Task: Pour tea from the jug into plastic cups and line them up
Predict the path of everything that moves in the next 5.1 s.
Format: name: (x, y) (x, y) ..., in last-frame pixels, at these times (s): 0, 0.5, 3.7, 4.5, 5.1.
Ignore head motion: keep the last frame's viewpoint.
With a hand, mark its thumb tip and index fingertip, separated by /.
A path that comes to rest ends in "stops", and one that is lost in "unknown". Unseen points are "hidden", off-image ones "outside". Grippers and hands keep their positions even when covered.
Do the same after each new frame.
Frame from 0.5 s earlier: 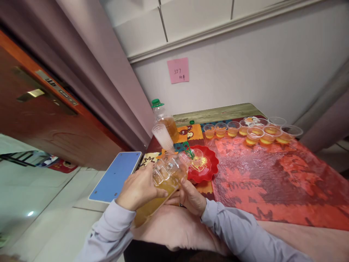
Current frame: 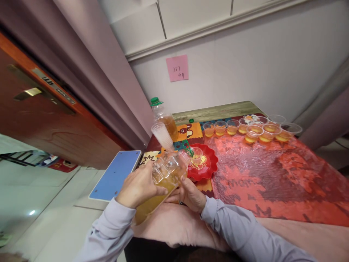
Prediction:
clear tea jug with green handle: (161, 181) (161, 182) (162, 182) (142, 172) (148, 171)
right hand: (180, 176)/(167, 175) (180, 176)/(168, 175) (180, 175)/(168, 174) (179, 177)/(177, 191) (171, 186)/(171, 192)

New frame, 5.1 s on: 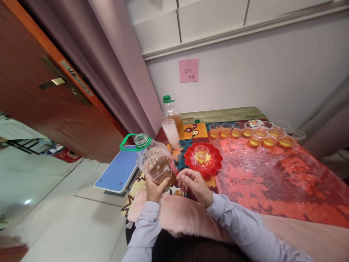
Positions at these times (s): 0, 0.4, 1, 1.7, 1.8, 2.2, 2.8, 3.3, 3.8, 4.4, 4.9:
clear plastic cup: (201, 154) (202, 153) (199, 152) (241, 135) (241, 135) stops
clear plastic cup: hidden hidden hidden hidden hidden hidden (177, 150) (198, 150) (201, 153) stops
right hand: (180, 175)/(178, 181) (198, 154)/(202, 143) (196, 155)/(201, 146) (236, 135)/(244, 133) (236, 135)/(245, 133) (236, 132)/(246, 129) (182, 157)/(178, 153) (201, 151)/(199, 153) (214, 150)/(214, 143) (204, 156)/(209, 143) (201, 157)/(204, 143)

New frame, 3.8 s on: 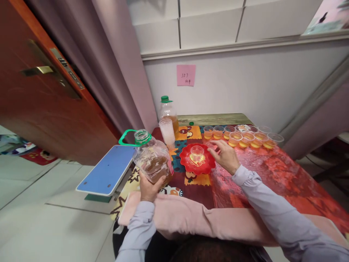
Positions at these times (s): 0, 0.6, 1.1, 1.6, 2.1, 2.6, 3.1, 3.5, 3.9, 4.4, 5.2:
clear tea jug with green handle: (152, 159) (152, 159) (154, 160) (153, 159) (157, 160) (160, 169) (161, 169) (162, 170) (162, 169) (163, 167) (164, 166)
left hand: (164, 175)/(147, 164) (164, 175)/(147, 163) (164, 176)/(147, 164) (164, 174)/(143, 162) (165, 171)/(150, 156) (164, 178)/(157, 158) (164, 176)/(161, 154) (164, 175)/(160, 156) (164, 175)/(160, 156) (167, 173)/(163, 153) (167, 172)/(163, 152)
right hand: (208, 150)/(208, 144) (200, 156)/(204, 144) (196, 158)/(199, 144) (179, 164)/(183, 150) (172, 177)/(173, 159) (174, 173)/(170, 167) (178, 167)/(170, 168) (178, 167)/(170, 170) (180, 167)/(170, 170) (181, 165)/(171, 169) (181, 164)/(170, 168)

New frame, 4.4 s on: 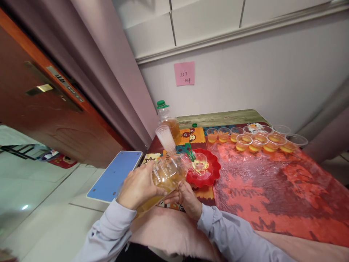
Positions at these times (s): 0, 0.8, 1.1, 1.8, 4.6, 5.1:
left hand: (163, 189)/(160, 165) (164, 187)/(160, 164) (165, 187)/(160, 160) (166, 186)/(160, 158) (167, 187)/(162, 158) unknown

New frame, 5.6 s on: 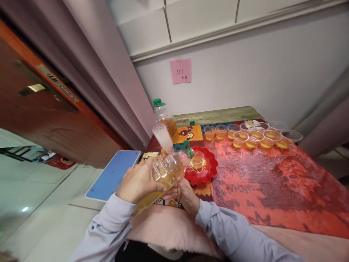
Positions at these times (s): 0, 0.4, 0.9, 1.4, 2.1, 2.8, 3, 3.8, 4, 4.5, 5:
clear tea jug with green handle: (159, 178) (152, 166) (146, 167) (148, 165) stops
clear plastic cup: (198, 160) (198, 160) (198, 160) (198, 160) (195, 160) (220, 138) (225, 140) stops
left hand: (163, 182)/(157, 157) (157, 175)/(145, 162) (159, 179)/(140, 169) (161, 179)/(145, 170) (161, 178)/(145, 170) (160, 178)/(145, 170) (160, 178)/(145, 169) (160, 179)/(145, 170) stops
right hand: (177, 176)/(167, 177) (182, 172)/(176, 176) (163, 198)/(169, 207) (171, 176)/(173, 175) (192, 163)/(197, 152) (216, 138)/(223, 132) (221, 139)/(229, 135) (219, 139)/(229, 135) (216, 135)/(224, 126) (159, 137)/(157, 132) (160, 135)/(163, 138)

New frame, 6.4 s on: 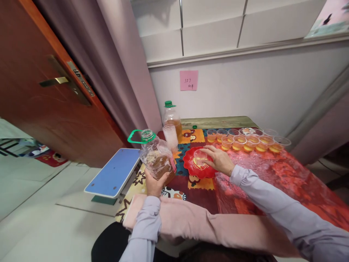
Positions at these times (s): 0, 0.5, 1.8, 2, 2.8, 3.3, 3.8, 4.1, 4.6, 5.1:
clear tea jug with green handle: (156, 157) (156, 157) (164, 177) (165, 175) (167, 174) (168, 173) stops
left hand: (168, 172)/(152, 164) (167, 172)/(153, 164) (167, 183)/(162, 161) (167, 183)/(162, 162) (168, 180)/(162, 162) (169, 178)/(164, 163) (171, 178)/(164, 162) stops
right hand: (203, 160)/(199, 151) (185, 139)/(185, 131) (178, 179)/(176, 166) (179, 177)/(174, 170) (184, 170)/(174, 169) (186, 169)/(173, 170) stops

